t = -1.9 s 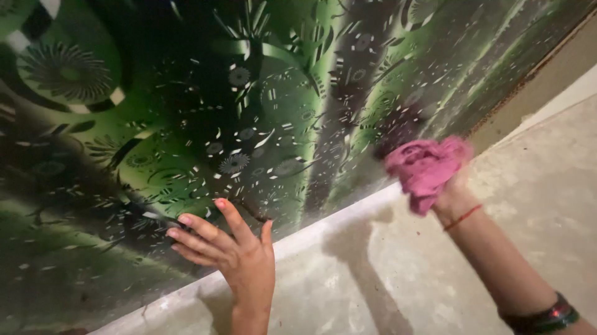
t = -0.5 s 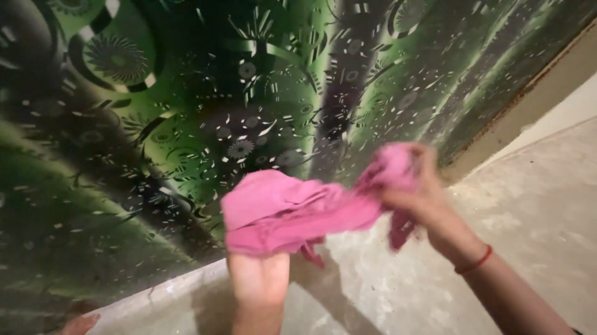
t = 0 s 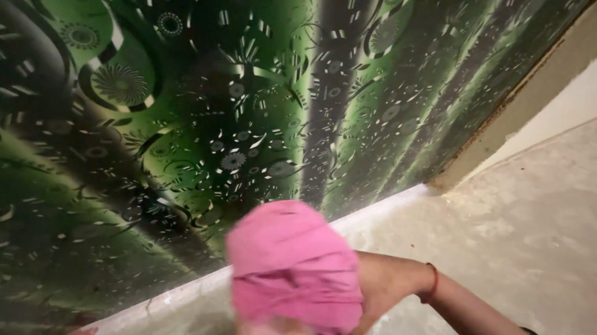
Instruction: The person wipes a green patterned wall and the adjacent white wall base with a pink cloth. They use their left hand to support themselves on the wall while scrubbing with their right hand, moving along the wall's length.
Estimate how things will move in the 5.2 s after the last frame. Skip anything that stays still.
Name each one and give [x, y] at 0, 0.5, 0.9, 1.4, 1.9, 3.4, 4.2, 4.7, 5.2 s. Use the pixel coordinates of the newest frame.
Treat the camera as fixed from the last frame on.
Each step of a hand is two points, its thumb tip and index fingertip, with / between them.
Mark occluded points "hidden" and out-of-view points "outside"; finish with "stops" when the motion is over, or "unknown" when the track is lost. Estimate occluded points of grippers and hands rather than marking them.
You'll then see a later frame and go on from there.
pink cloth: [294, 268] [349, 207] [308, 242] [338, 201] [329, 211] [286, 192] [401, 138] [303, 189] [335, 185]
left hand: [240, 253]/[260, 205] [345, 262]/[277, 189] [342, 248]/[336, 221] [290, 230]/[305, 223] [324, 223]/[307, 197] [273, 228]/[235, 198] [267, 228]/[233, 194] stops
right hand: [354, 333]/[309, 271] [389, 238]/[360, 167] [322, 291]/[307, 215] [379, 212]/[368, 186] [332, 210]/[352, 154] [311, 214]/[311, 204] [375, 171]/[403, 137] [322, 213]/[311, 202] [336, 217]/[344, 183]

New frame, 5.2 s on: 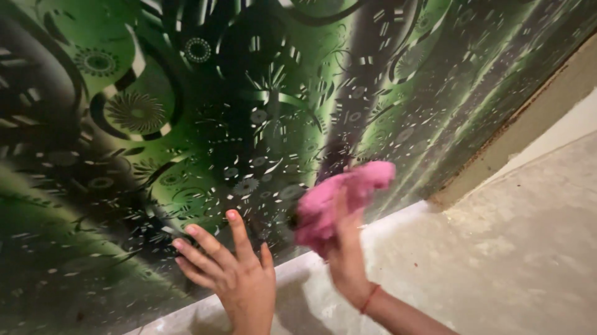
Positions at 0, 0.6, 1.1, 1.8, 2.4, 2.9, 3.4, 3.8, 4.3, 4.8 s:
pink cloth: [336, 200] [364, 181] [393, 180] [297, 209] [354, 134] [389, 98] [328, 189] [406, 199] [452, 158] [335, 214]
left hand: [267, 243]/[233, 212] [269, 244]/[239, 212] [276, 245]/[238, 212] [279, 249]/[244, 216] [281, 256]/[246, 218] [284, 248]/[249, 213] [310, 253]/[287, 214] [307, 257]/[291, 216] stops
right hand: [337, 232]/[345, 198] [341, 218]/[363, 183] [371, 204]/[393, 171] [321, 230]/[315, 230] [312, 195]/[317, 174] [348, 160]/[365, 136] [335, 207]/[336, 197] [400, 189]/[428, 175] [437, 160]/[475, 141] [353, 208]/[336, 198]

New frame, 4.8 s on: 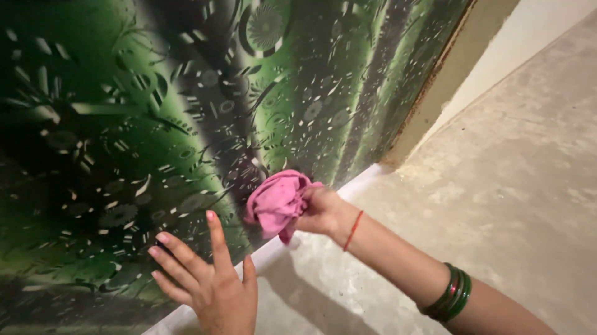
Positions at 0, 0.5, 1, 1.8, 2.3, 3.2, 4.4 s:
pink cloth: [280, 202] [288, 204] [333, 162] [357, 119] [358, 137] [321, 194] [344, 184]
right hand: [296, 190]/[278, 185] [303, 181]/[283, 183] [343, 146]/[337, 143] [337, 134]/[366, 102] [342, 154]/[371, 114] [347, 165]/[338, 163] [358, 162]/[354, 159]

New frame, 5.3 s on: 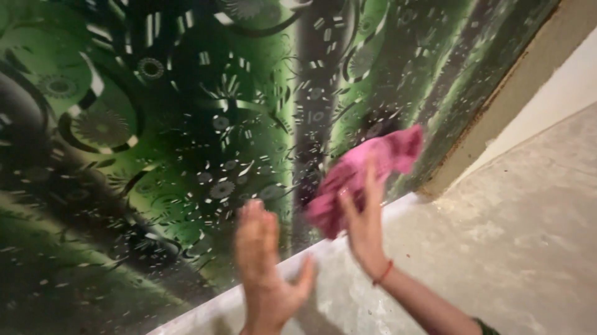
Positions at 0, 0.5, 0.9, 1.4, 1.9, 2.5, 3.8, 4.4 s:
pink cloth: [359, 175] [19, 311] [186, 259] outside outside [140, 274] [167, 263] [244, 258]
left hand: [308, 251]/[263, 212] [99, 306]/[10, 327] [218, 264]/[188, 252] outside outside [150, 284]/[119, 284] [186, 252]/[137, 262] [255, 263]/[250, 255]
right hand: [346, 191]/[372, 157] [293, 242]/[278, 195] [290, 244]/[291, 177] [288, 243]/[289, 176] [296, 245]/[292, 176] [300, 243]/[293, 175] [302, 247]/[313, 175] [297, 254]/[303, 187]

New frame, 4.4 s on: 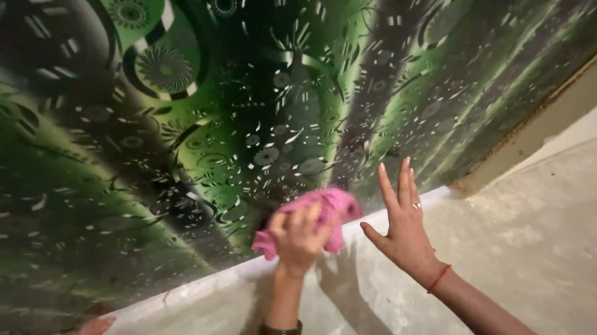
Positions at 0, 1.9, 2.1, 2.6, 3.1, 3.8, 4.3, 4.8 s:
pink cloth: [312, 216] [310, 178] [345, 191] [383, 136] [367, 133] [192, 222] [285, 219] [284, 243]
left hand: [321, 222]/[318, 215] [315, 189]/[310, 172] [351, 188]/[352, 175] [381, 157]/[389, 138] [380, 146]/[397, 123] [235, 213]/[237, 207] [268, 231]/[254, 225] [279, 251]/[254, 244]
right hand: [361, 223]/[383, 163] [377, 206]/[408, 138] [389, 205]/[421, 138] [403, 208]/[438, 147] [406, 204]/[452, 154] [396, 212]/[442, 155] [353, 237]/[367, 179] [335, 250]/[338, 194]

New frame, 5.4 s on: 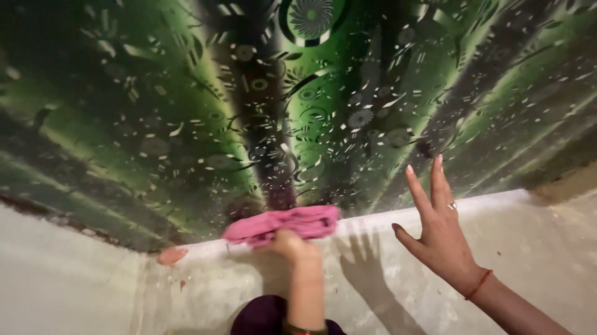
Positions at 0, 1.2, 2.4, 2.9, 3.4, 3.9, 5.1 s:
pink cloth: [283, 224] [283, 199] [308, 159] [282, 185] [339, 181] [165, 215] [221, 164]
left hand: [273, 216]/[257, 223] [295, 203]/[278, 196] [329, 176]/[306, 170] [288, 211]/[266, 197] [329, 193]/[333, 181] [210, 193]/[191, 200] [251, 190]/[200, 195]
right hand: [392, 226]/[409, 167] [398, 220]/[425, 157] [423, 220]/[461, 162] [408, 219]/[446, 159] [401, 206]/[430, 144] [418, 203]/[457, 135] [420, 202]/[462, 132]

